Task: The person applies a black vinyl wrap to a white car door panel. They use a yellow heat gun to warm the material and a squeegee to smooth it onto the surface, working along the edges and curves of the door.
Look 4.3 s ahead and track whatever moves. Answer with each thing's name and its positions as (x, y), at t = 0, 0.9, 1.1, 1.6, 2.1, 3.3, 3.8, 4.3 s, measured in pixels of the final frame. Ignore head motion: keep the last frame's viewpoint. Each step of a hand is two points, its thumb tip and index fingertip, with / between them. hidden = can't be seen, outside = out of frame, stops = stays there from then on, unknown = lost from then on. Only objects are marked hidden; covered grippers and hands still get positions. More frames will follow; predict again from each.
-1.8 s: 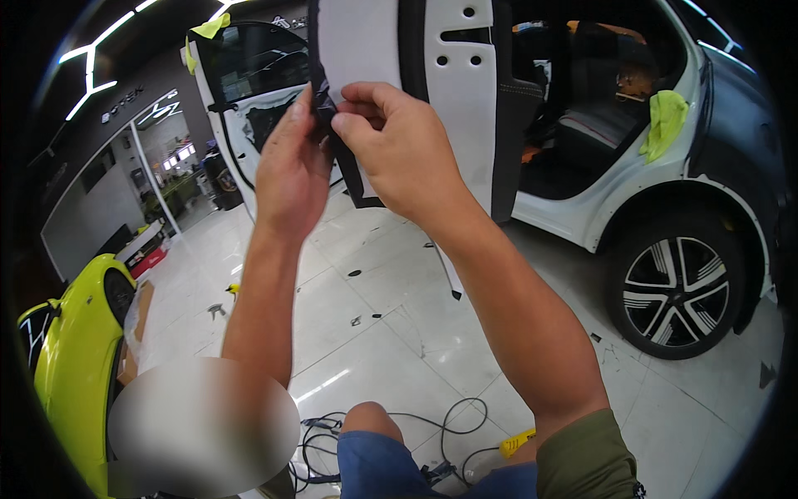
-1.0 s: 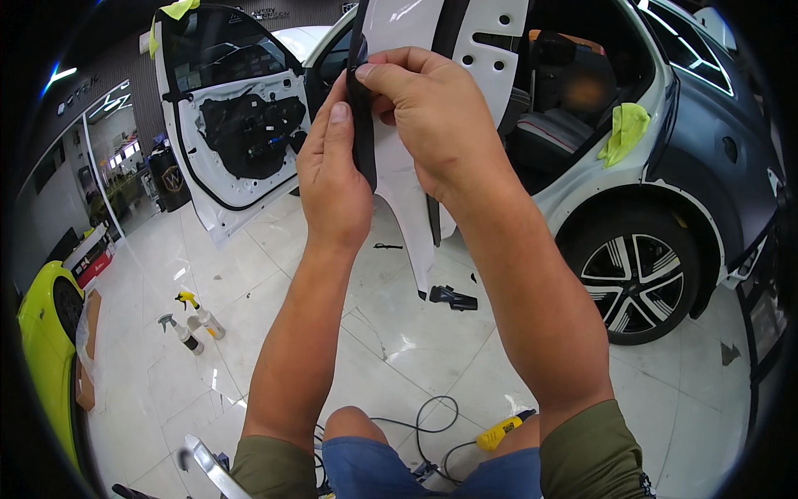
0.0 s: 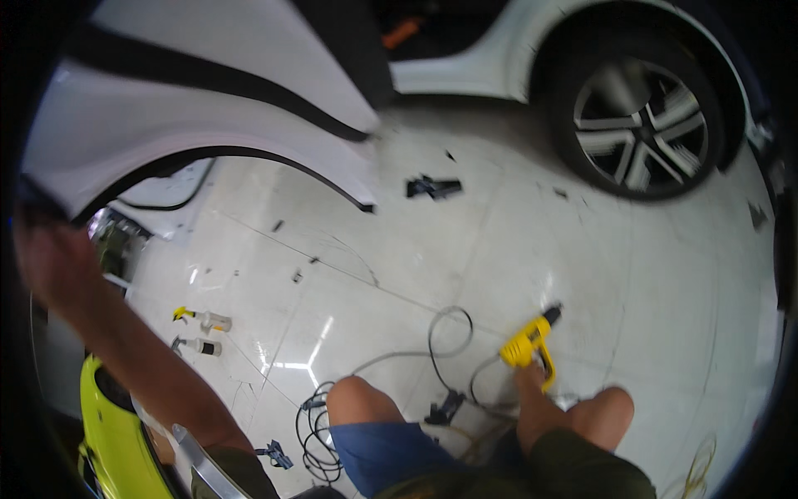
yellow heat gun: (529, 341) (576, 218) (675, 144) outside (516, 20) (451, 314) (443, 421) (443, 421)
slim silver utility knife: (206, 465) (272, 419) (395, 430) hidden hidden hidden hidden hidden
right hand: (518, 365)/(529, 361) (560, 395)/(544, 298) outside/(553, 382) unknown

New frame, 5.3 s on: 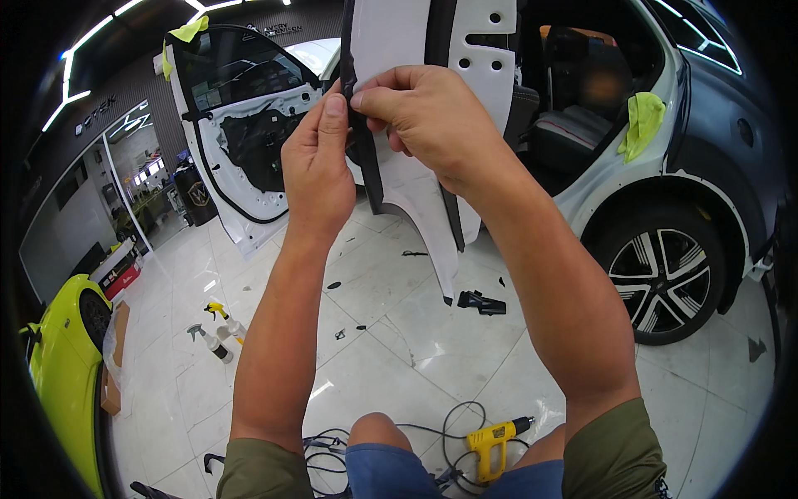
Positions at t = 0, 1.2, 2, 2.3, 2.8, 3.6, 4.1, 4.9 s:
left hand: (332, 100)/(351, 83) (333, 101)/(351, 88) (339, 103)/(354, 94) (338, 106)/(345, 95) (338, 106)/(351, 100) (336, 108)/(353, 99) (337, 109)/(354, 99) (343, 105)/(358, 94)
right hand: (358, 98)/(359, 107) (383, 144)/(385, 141) (374, 131)/(374, 129) (376, 149)/(377, 147) (376, 146)/(372, 146) (368, 121)/(365, 119) (363, 101)/(361, 106) (362, 90)/(364, 91)

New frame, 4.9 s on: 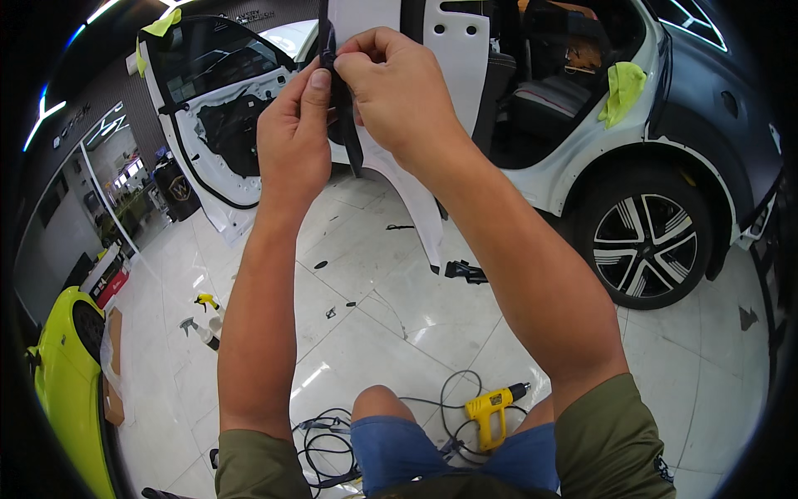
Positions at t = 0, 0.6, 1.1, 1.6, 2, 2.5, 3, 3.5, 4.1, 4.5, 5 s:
left hand: (323, 73)/(336, 63) (327, 60)/(333, 56) (321, 55)/(336, 65) (324, 46)/(321, 72) (312, 55)/(320, 66) (302, 65)/(300, 86) (292, 64)/(276, 99) (278, 41)/(280, 71) (279, 57)/(279, 73) (284, 29)/(258, 63) outside
right hand: (340, 58)/(342, 59) (341, 50)/(342, 54) (352, 42)/(344, 51) (386, 40)/(374, 51) (394, 68)/(385, 75) (462, 376)/(461, 368) (463, 394)/(463, 387) (463, 407)/(464, 400) stops

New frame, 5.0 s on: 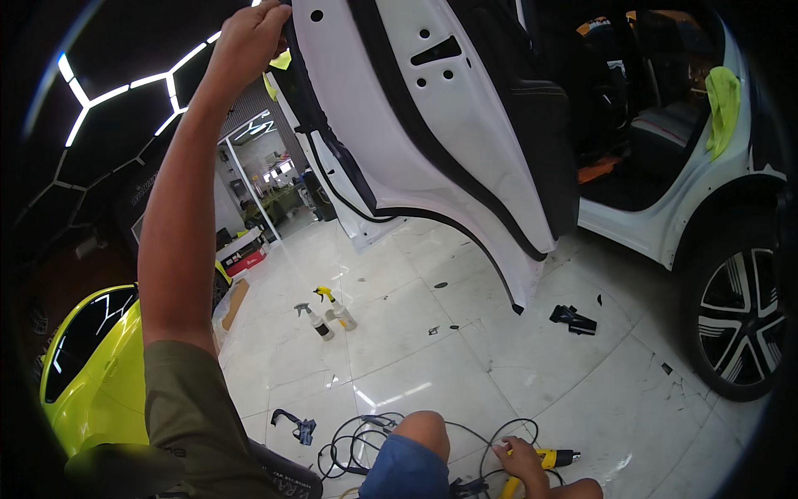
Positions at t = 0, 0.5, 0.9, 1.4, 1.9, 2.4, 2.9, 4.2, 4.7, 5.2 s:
white car door with black vinyl wrap: (424, 131) (424, 131) (424, 131) (424, 131) (424, 131) (424, 131) (424, 131) (405, 124) (414, 126) (413, 131)
left hand: (281, 6)/(288, 16) (282, 30)/(270, 43) (300, 83)/(289, 100) (357, 185)/(350, 204) (355, 175)/(365, 195) (367, 194)/(385, 210) (392, 202)/(395, 195) (393, 187)/(402, 154) (386, 166)/(398, 111) (401, 196)/(394, 156)
right hand: (494, 447)/(504, 441) (494, 447)/(505, 440) (492, 449)/(503, 439) (491, 450)/(503, 439) (493, 448)/(506, 438) (492, 449)/(506, 440) (511, 417)/(517, 414) (406, 185)/(409, 178) stops

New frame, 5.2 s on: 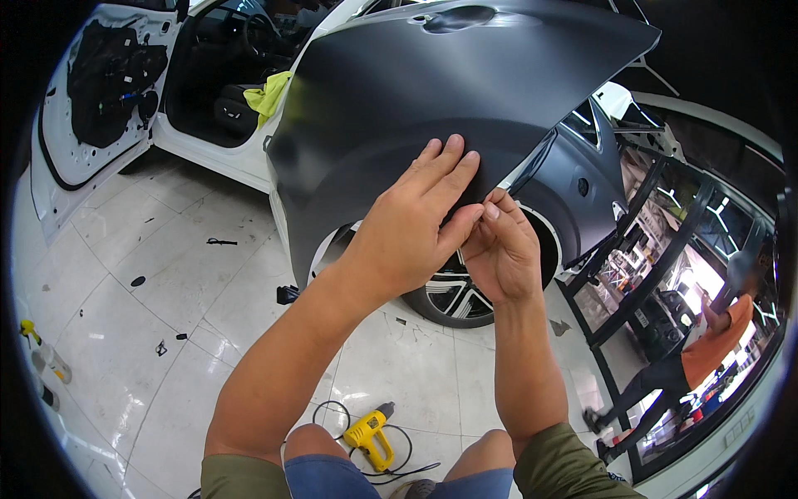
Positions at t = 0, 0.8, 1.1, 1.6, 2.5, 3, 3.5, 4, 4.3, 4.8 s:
left hand: (470, 210)/(471, 156) (461, 212)/(462, 168) (464, 214)/(462, 173) (465, 216)/(461, 177) (468, 220)/(461, 181) (475, 202)/(498, 152) (482, 204)/(505, 162) (473, 207)/(509, 155) (480, 201)/(524, 155) (486, 160)/(469, 82)
right hand: (494, 203)/(488, 195) (522, 174)/(511, 149) (507, 159)/(509, 155) (517, 152)/(528, 136) (512, 166)/(532, 133) (500, 224)/(506, 185) (432, 403)/(439, 388) (527, 279)/(527, 258) (603, 50)/(595, 51) (587, 63)/(594, 53)

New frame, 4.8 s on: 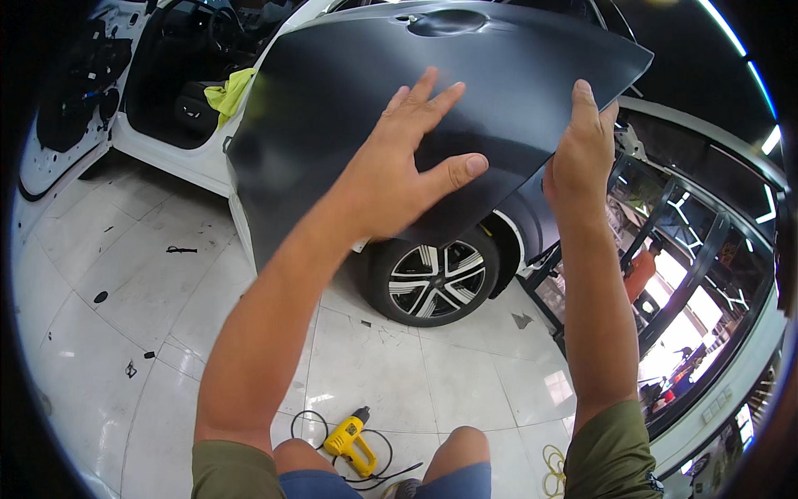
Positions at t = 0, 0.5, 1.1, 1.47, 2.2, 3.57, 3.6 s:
white car door with black vinyl wrap: (411, 119) (415, 130) (422, 130) (421, 123) (430, 116) (428, 176) (428, 176)
left hand: (479, 178)/(463, 95) (501, 185)/(468, 70) (527, 191)/(484, 72) (516, 166)/(485, 78) (499, 137)/(476, 84) (412, 245)/(380, 213) (417, 238)/(383, 208)
right hand: (581, 84)/(586, 71) (582, 90)/(584, 76) (576, 91)/(579, 87) (583, 83)/(579, 74) (571, 88)/(567, 77) (360, 431)/(347, 423) (359, 427)/(346, 419)

